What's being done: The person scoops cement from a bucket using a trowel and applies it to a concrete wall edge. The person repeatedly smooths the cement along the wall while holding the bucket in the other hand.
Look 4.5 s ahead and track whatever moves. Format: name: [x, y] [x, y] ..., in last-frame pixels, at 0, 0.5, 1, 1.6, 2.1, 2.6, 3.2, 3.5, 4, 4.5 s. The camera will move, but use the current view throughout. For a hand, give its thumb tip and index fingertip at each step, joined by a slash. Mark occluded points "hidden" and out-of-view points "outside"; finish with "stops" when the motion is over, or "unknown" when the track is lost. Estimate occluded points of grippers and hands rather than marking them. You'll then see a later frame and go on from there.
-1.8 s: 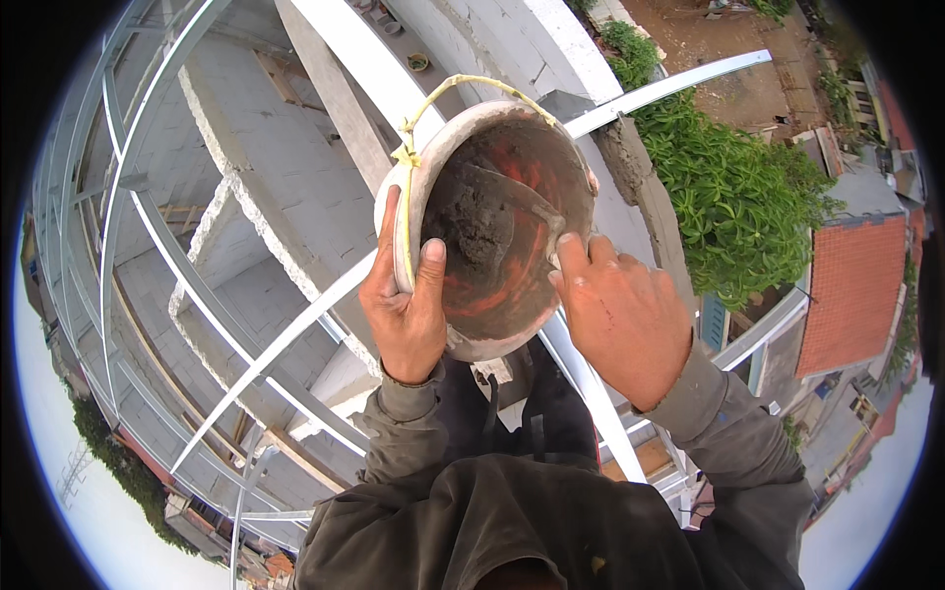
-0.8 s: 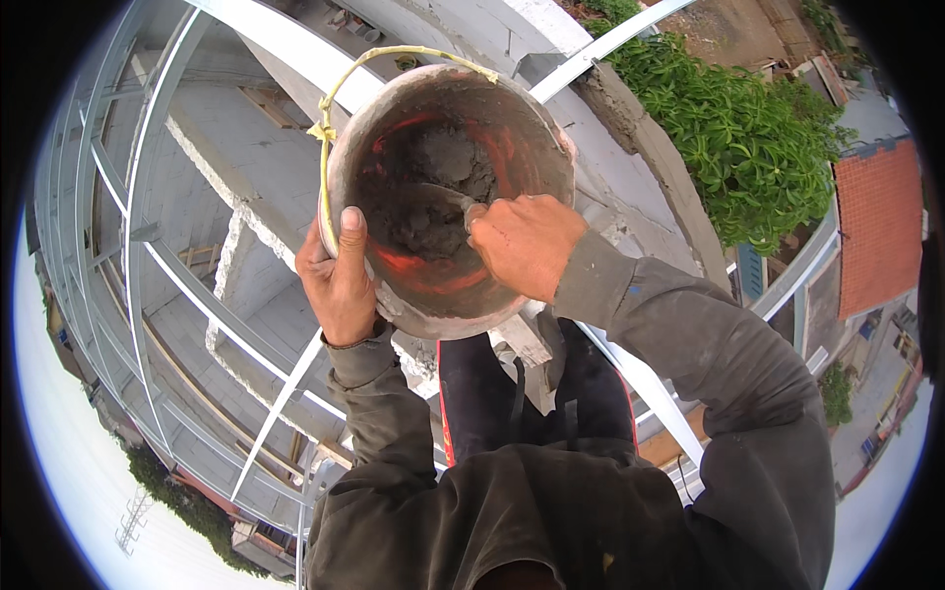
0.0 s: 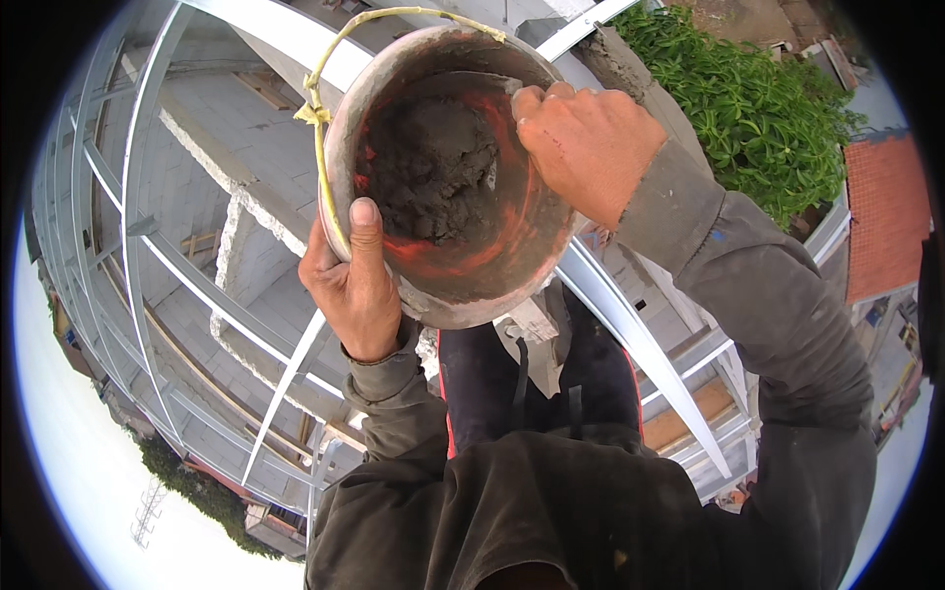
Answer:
cement-stained orange bucket with yellow handle: [447, 177] [448, 180] [444, 177] [445, 182] [457, 175] [423, 190] [423, 194] [422, 200] [403, 206] [408, 212]
pointed metal trowel with wooden handle: [487, 80] [452, 251] [460, 196] [516, 130] [464, 246] [664, 18] outside outside outside [609, 13]
left hand: [360, 201]/[347, 172] [352, 219]/[348, 194] [349, 216]/[339, 191] [379, 215]/[352, 178] [364, 212]/[354, 188] [306, 246]/[315, 226] [304, 256]/[311, 237] [298, 256]/[306, 238] [284, 252]/[288, 232] [288, 263]/[294, 247]
right hand: [537, 165]/[542, 143] [472, 271]/[484, 292] [495, 212]/[510, 254] [555, 207]/[578, 187] [494, 285]/[515, 290] [693, 83]/[669, 83] [620, 29]/[629, 30] [630, 32]/[641, 28] [628, 9]/[625, 34] [641, 34]/[644, 58]

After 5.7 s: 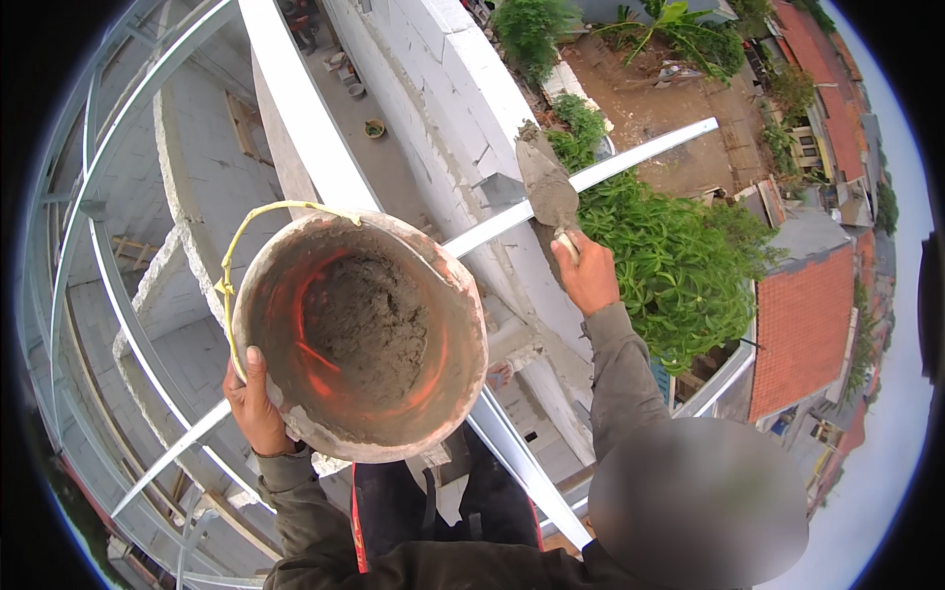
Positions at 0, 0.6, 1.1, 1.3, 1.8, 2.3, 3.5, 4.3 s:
cement-stained orange bucket with yellow handle: [360, 335] [361, 331] [361, 335] [361, 331] [363, 333] [418, 356] [373, 348] [365, 347]
pointed metal trowel with wooden handle: [552, 199] [575, 179] [585, 216] [556, 187] [592, 247] [467, 316] [423, 365] [400, 402]
left hand: [249, 350]/[256, 329] [250, 347]/[257, 327] [243, 353]/[249, 332] [244, 353]/[249, 333] [254, 348]/[261, 327] [401, 379]/[376, 325] [297, 373]/[294, 342] [293, 381]/[288, 340]
right hand: [562, 245]/[570, 238] [596, 212]/[593, 221] [600, 237]/[606, 237] [582, 220]/[589, 222] [607, 271]/[615, 278] [519, 347]/[509, 320] [467, 422]/[467, 393] [431, 441]/[442, 427]

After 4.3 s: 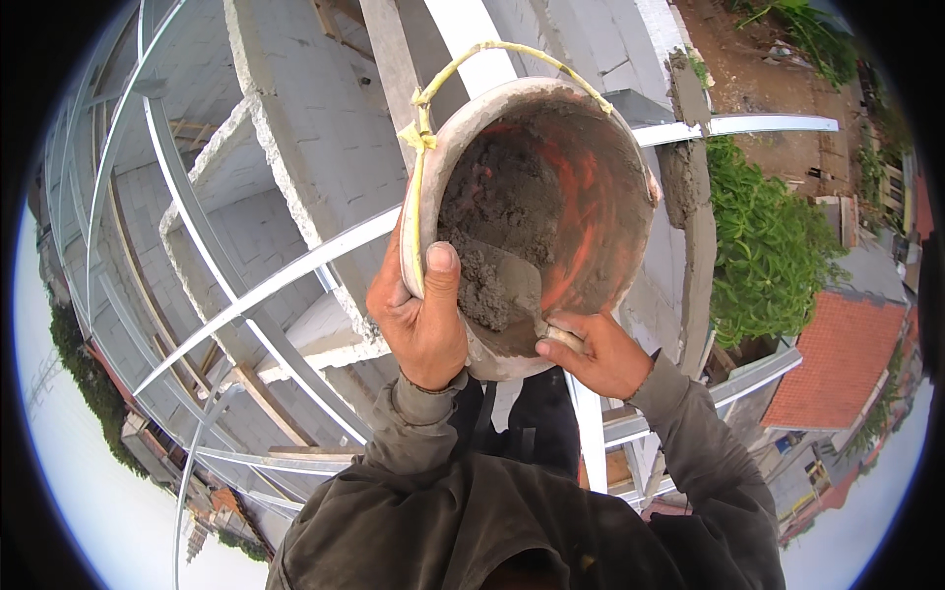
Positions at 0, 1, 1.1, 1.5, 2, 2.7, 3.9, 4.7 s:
cement-stained orange bucket with yellow handle: [527, 226] [483, 232] [485, 230] [477, 233] [482, 231] [473, 227] [491, 220] [485, 226]
pointed metal trowel with wooden handle: [511, 298] [712, 47] [726, 52] [676, 43] [675, 38] [675, 42] [729, 75] [692, 132]
left hand: [428, 249]/[417, 201] [344, 265]/[348, 242] [346, 262]/[350, 239] [335, 263]/[336, 244] [330, 260]/[339, 233] [320, 254]/[326, 230] [355, 241]/[359, 218] [338, 242]/[341, 224]
right hand: [541, 348]/[546, 333] [706, 83]/[714, 82] [729, 82]/[726, 88] [701, 60]/[694, 87] [696, 61]/[701, 72] [695, 72]/[702, 83] [752, 100]/[747, 115] [705, 168]/[710, 172]

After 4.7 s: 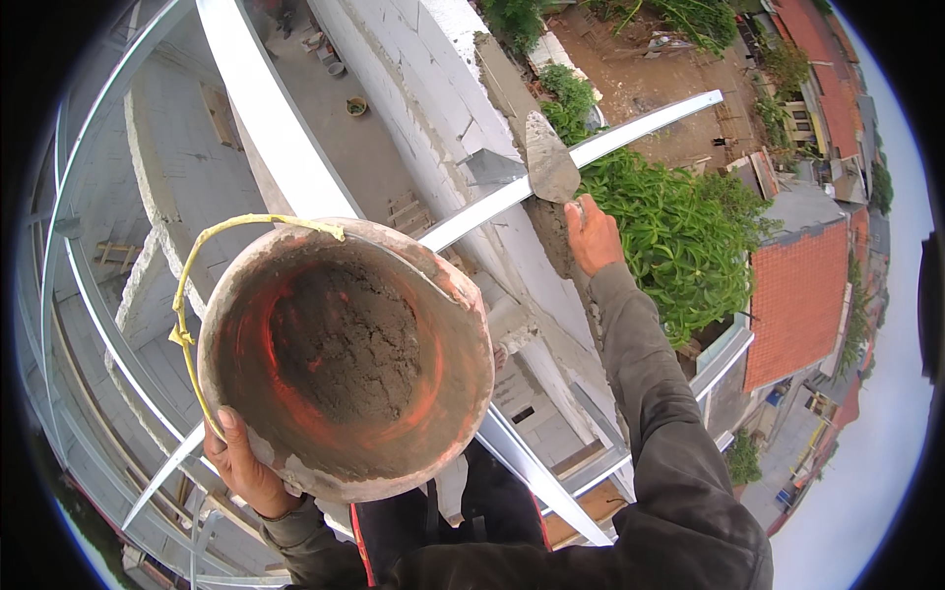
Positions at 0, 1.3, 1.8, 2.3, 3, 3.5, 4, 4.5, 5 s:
pointed metal trowel with wooden handle: [552, 173] [502, 103] [584, 225] [586, 174] [523, 138] [493, 72] [572, 174] [527, 113] [664, 329]
left hand: [219, 413]/[222, 388] [209, 412]/[214, 382] [222, 412]/[226, 383] [227, 410]/[231, 381] [231, 406]/[237, 377] [228, 406]/[236, 376] [239, 398]/[248, 370] [227, 393]/[234, 364] [237, 378]/[233, 325]
right hand: [574, 208]/[583, 208] [501, 138]/[509, 153] [579, 270]/[591, 268] [584, 224]/[585, 223] [526, 169]/[538, 178] [521, 88]/[543, 83] [605, 199]/[622, 195] [536, 144]/[542, 155] [628, 431]/[626, 402]

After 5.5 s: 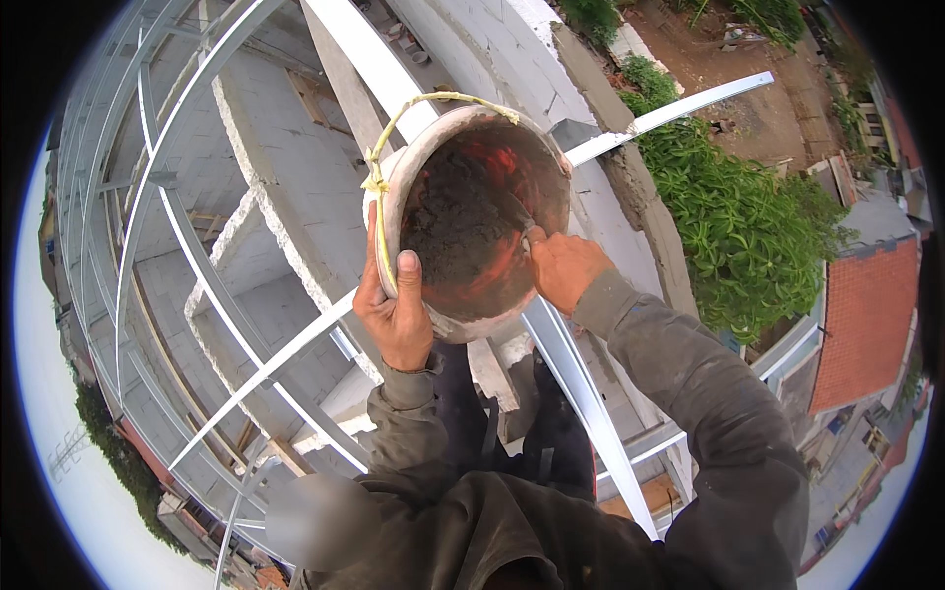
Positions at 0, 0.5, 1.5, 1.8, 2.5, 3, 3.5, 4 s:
cement-stained orange bucket with yellow handle: [471, 221] [451, 237] [420, 217] [429, 217] [449, 228] [447, 234] [455, 226] [464, 223]
pointed metal trowel with wooden handle: [518, 211] [499, 253] [388, 194] [405, 169] [488, 260] [513, 221] [504, 241] [420, 281]
left hand: [421, 256]/[399, 221] [374, 272]/[380, 255] [332, 218]/[342, 206] [346, 208]/[351, 189] [413, 236]/[397, 197] [441, 267]/[423, 220] [418, 250]/[398, 213] [392, 243]/[383, 219]
right hand: [534, 257]/[538, 233] [515, 286]/[532, 280] [442, 260]/[432, 219] [473, 247]/[470, 232] [521, 294]/[515, 264] [534, 250]/[549, 229] [525, 293]/[535, 275] [475, 314]/[470, 322]

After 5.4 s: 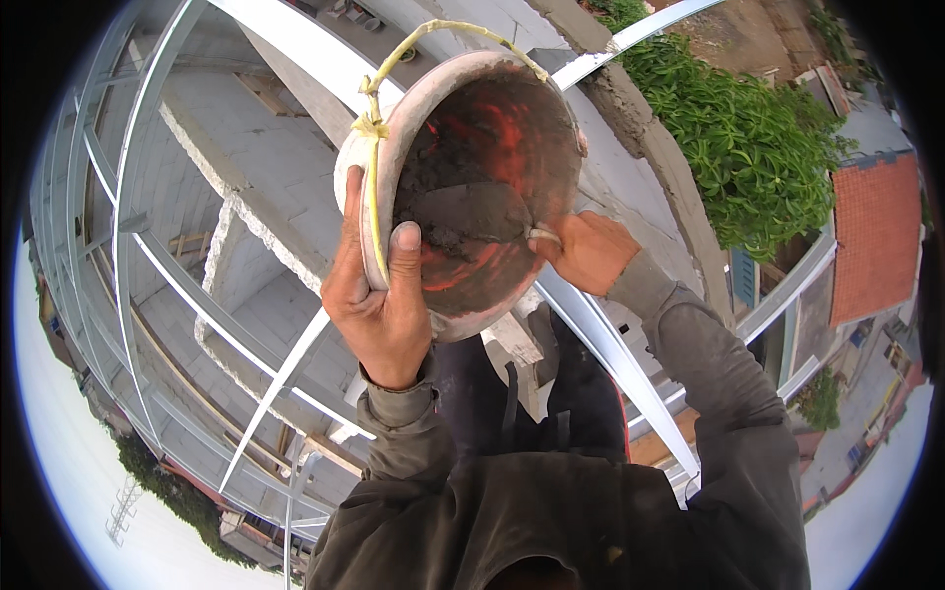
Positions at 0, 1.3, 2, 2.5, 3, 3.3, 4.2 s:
cement-stained orange bucket with yellow handle: [464, 192] [430, 199] [386, 205] [383, 210] [385, 207] [394, 206] [395, 209]
pointed metal trowel with wooden handle: [492, 215] [473, 221] [565, 15] outside outside outside outside
left hand: [410, 224]/[363, 187] [360, 229]/[334, 196] [279, 268]/[291, 245] [286, 280]/[295, 267] [283, 278]/[292, 259] [289, 277]/[295, 258] [280, 283]/[289, 265]
right hand: [537, 255]/[548, 242] [512, 260]/[525, 236] [626, 85]/[593, 82] outside outside outside outside

